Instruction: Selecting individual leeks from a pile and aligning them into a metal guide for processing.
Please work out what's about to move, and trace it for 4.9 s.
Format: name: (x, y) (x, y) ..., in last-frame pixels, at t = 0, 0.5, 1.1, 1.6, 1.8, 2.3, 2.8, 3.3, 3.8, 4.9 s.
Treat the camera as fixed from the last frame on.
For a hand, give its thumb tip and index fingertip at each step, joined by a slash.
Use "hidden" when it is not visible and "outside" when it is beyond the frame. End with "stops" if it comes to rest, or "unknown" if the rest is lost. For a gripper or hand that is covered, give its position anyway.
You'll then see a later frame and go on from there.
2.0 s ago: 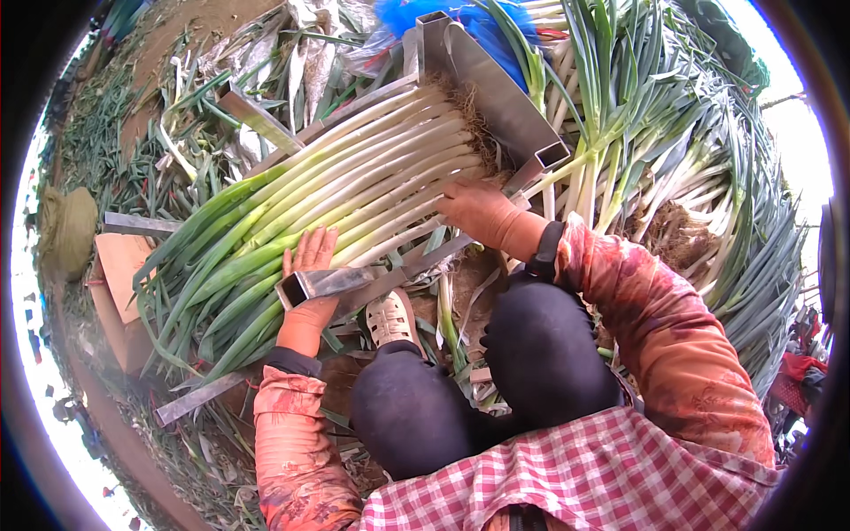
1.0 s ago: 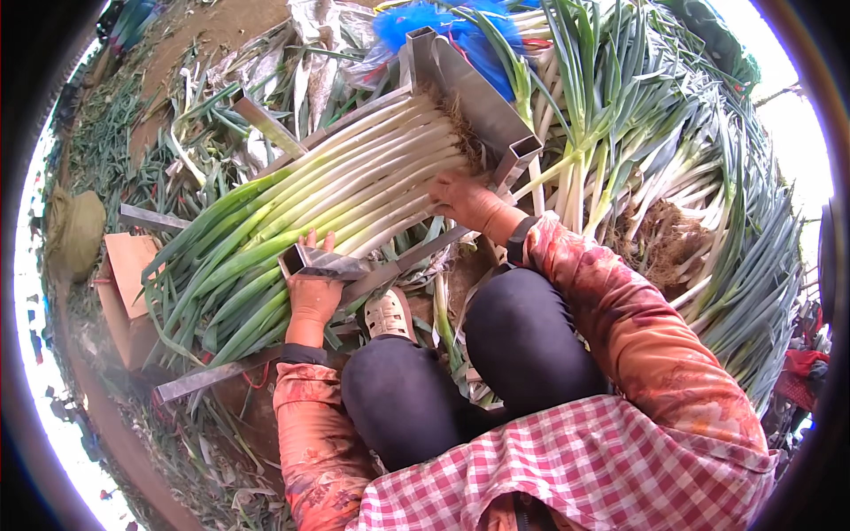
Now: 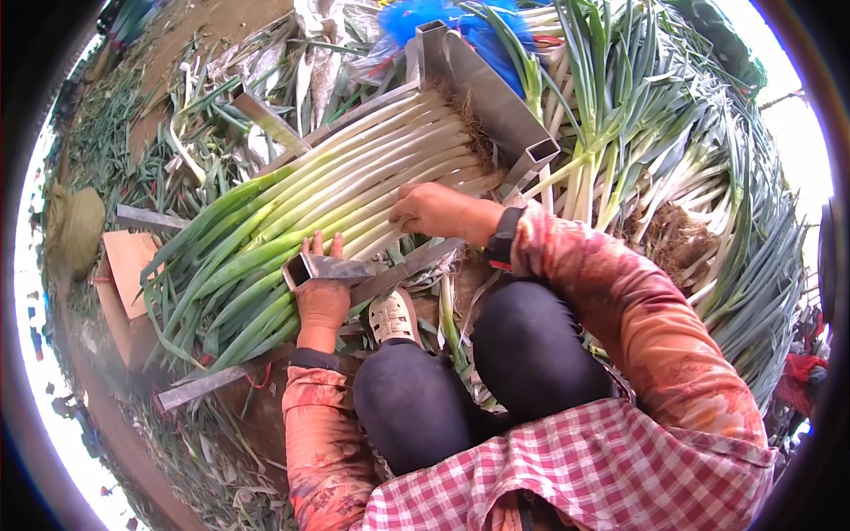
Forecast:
slender leek with a curved stalk: (365, 247) (375, 238) (362, 246) (374, 249) (366, 251) (288, 195) (151, 53) (681, 91) (659, 120) (659, 120)
left hand: (347, 273)/(337, 238) (346, 272)/(336, 234) (349, 273)/(339, 238) (341, 285)/(342, 248) (342, 282)/(343, 247) (279, 276)/(268, 260) (64, 309)/(32, 296) (332, 294)/(316, 278) (319, 284)/(315, 275) (328, 287)/(322, 281)
right hand: (411, 230)/(392, 215) outside (398, 235)/(383, 218) (434, 229)/(425, 219) (429, 225)/(418, 215) (339, 139)/(332, 132) outside (699, 137)/(710, 117) (457, 184)/(436, 163) (466, 204)/(461, 191)

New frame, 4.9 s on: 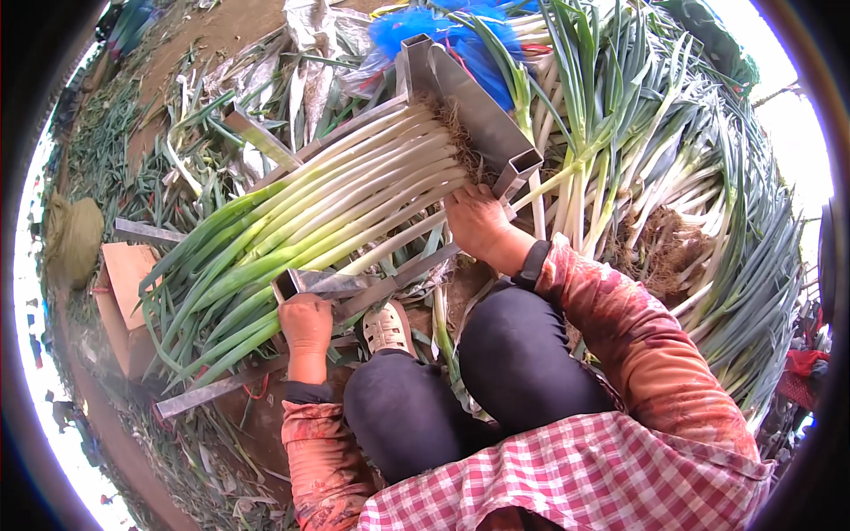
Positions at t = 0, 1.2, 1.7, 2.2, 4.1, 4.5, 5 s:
left hand: (323, 298)/(317, 292) (318, 256)/(294, 235) (318, 257)/(306, 231) (326, 253)/(312, 227) (330, 282)/(318, 245) (328, 283)/(307, 246) (318, 333)/(295, 301)
right hand: (457, 216)/(453, 202) (421, 185)/(400, 155) (423, 182)/(403, 156) (432, 174)/(414, 151) (435, 222)/(418, 206) (767, 424)/(745, 433) unknown

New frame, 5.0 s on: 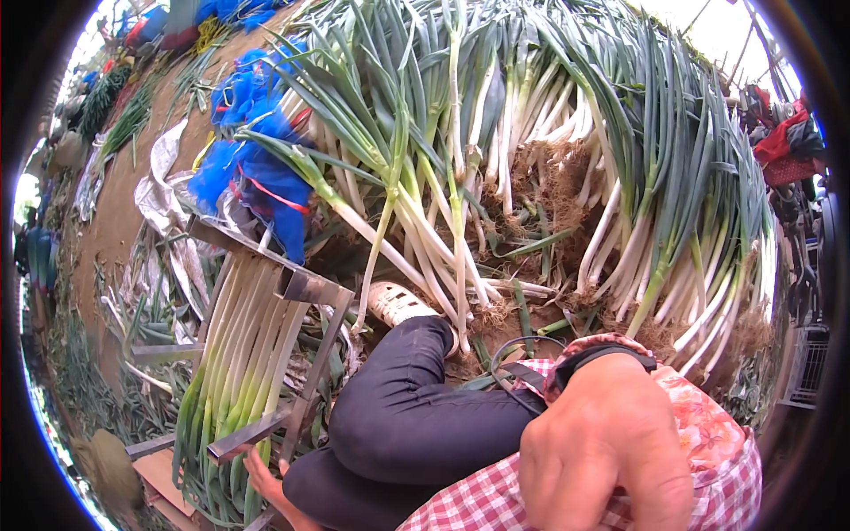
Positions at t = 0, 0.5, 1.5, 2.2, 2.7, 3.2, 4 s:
leek with bushy roots: (474, 113) (474, 113) (505, 105) (501, 122) (495, 106) (483, 96) (491, 95)
left hand: (280, 464)/(251, 451) (287, 472)/(259, 443) (349, 384)/(350, 364) (382, 360)/(384, 344) (403, 354)/(403, 335) (385, 370)/(392, 345) (395, 368)/(401, 354)
right hand: (678, 521)/outside (668, 414)/(630, 431) (490, 177)/(504, 179) (509, 153)/(520, 143) (491, 140)/(494, 139) (482, 125)/(486, 118) (492, 133)/(494, 144)

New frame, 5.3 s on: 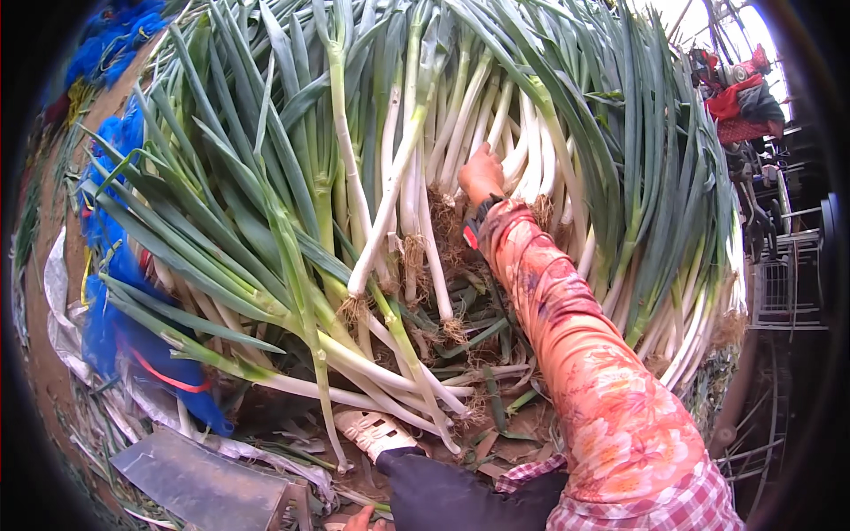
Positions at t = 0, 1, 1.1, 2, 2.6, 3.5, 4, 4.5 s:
long curved white leek: (498, 126) (491, 123) (473, 134) (322, 364) (261, 276) stops
leek with broad fanned leaves: hidden hidden hidden (669, 313) (669, 313) (633, 274) (618, 282) (618, 282)
thick leek with dark leaves: hidden hidden hidden hidden hidden hidden (610, 246) (666, 285)
left hand: (382, 523)/(373, 508) (385, 515)/(377, 500) (382, 521)/(373, 507) outside outside outside unknown
right hand: (476, 163)/(486, 150) (463, 173)/(475, 181) (448, 196)/(446, 206) outside (453, 396)/(450, 358) (581, 293)/(586, 286) (589, 282)/(593, 277) (632, 331)/(617, 323)

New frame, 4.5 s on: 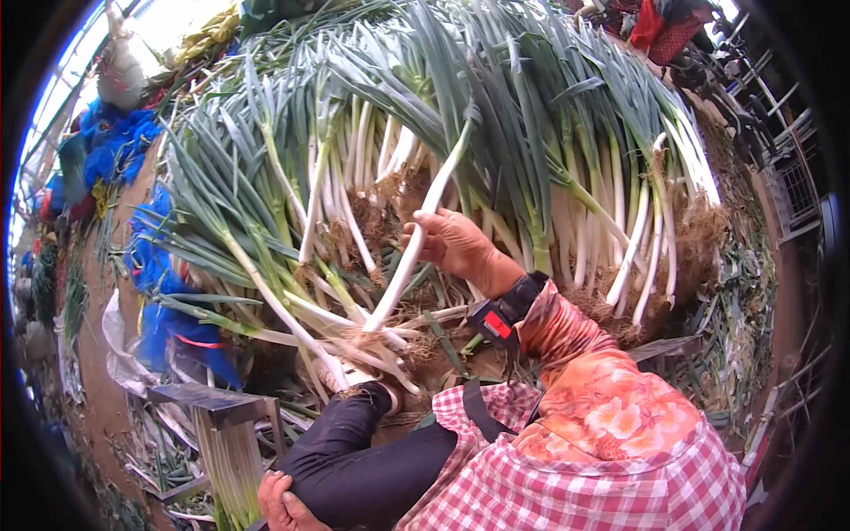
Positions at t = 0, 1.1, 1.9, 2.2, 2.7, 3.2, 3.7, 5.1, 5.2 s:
thick leek with dark leaves: (445, 173) (153, 473) (151, 509) (154, 527) outside outside outside (273, 507) (273, 506)
left hand: (289, 496)/(288, 479) (102, 471)/(110, 465) unknown
right hand: (420, 214)/(416, 216) (214, 466)/(234, 452) (401, 219)/(402, 209) (212, 403)/(183, 388) (193, 464)/(188, 468) (198, 482)/(191, 487) (240, 439)/(234, 442) (259, 426)/(249, 425) (262, 427)/(253, 426)

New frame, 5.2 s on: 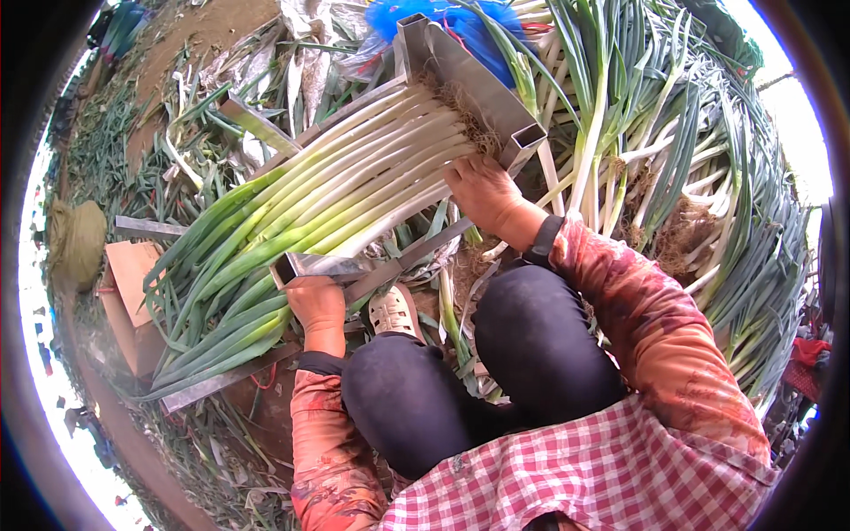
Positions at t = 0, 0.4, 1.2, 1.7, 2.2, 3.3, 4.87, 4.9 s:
left hand: (324, 277)/(321, 278) (336, 284)/(327, 282) (336, 276)/(335, 250) (331, 279)/(325, 281) (327, 277)/(326, 282) (333, 281)/(328, 284) (338, 281)/(335, 284) (339, 281)/(336, 284)

